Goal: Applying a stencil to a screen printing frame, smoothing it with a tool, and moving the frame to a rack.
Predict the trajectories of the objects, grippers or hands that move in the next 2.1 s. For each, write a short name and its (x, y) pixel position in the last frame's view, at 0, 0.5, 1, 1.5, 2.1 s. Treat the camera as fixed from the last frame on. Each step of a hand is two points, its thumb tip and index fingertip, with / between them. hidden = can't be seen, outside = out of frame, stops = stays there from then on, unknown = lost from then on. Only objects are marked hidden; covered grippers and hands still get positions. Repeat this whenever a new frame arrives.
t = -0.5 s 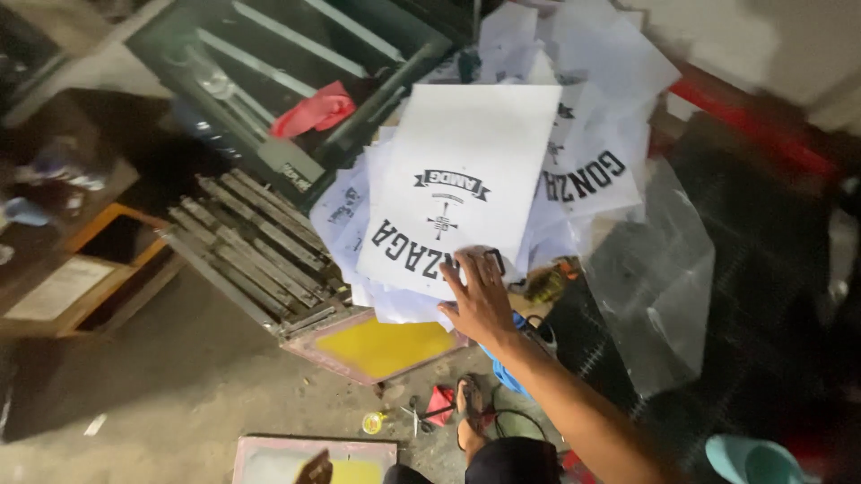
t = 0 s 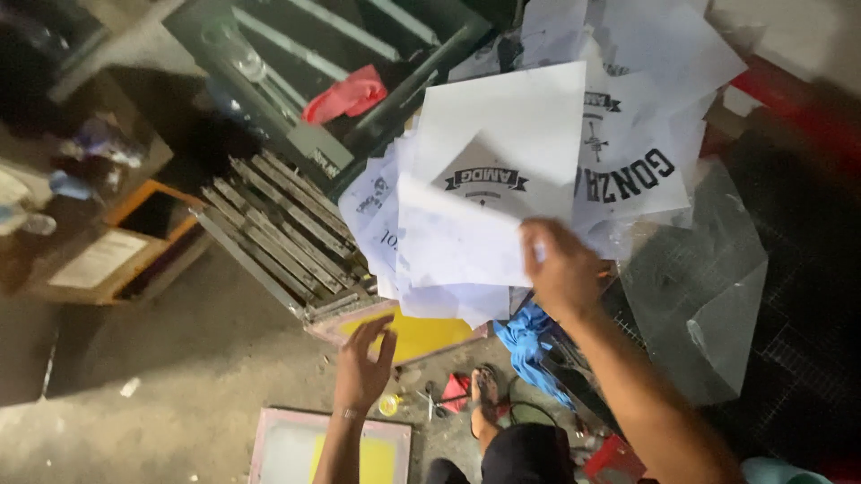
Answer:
white stencil sheet with black GONZAGA AMDG logo: (491, 181) (564, 108) (551, 106) (529, 125) (530, 139)
left hand: (392, 334)/(392, 316) (442, 276)/(408, 274) (444, 276)/(410, 272) (420, 188)/(402, 170) (407, 169)/(403, 166)
right hand: (526, 230)/(524, 229) (658, 162)/(659, 160) (632, 172)/(637, 174) (608, 180)/(615, 182) (612, 191)/(619, 192)

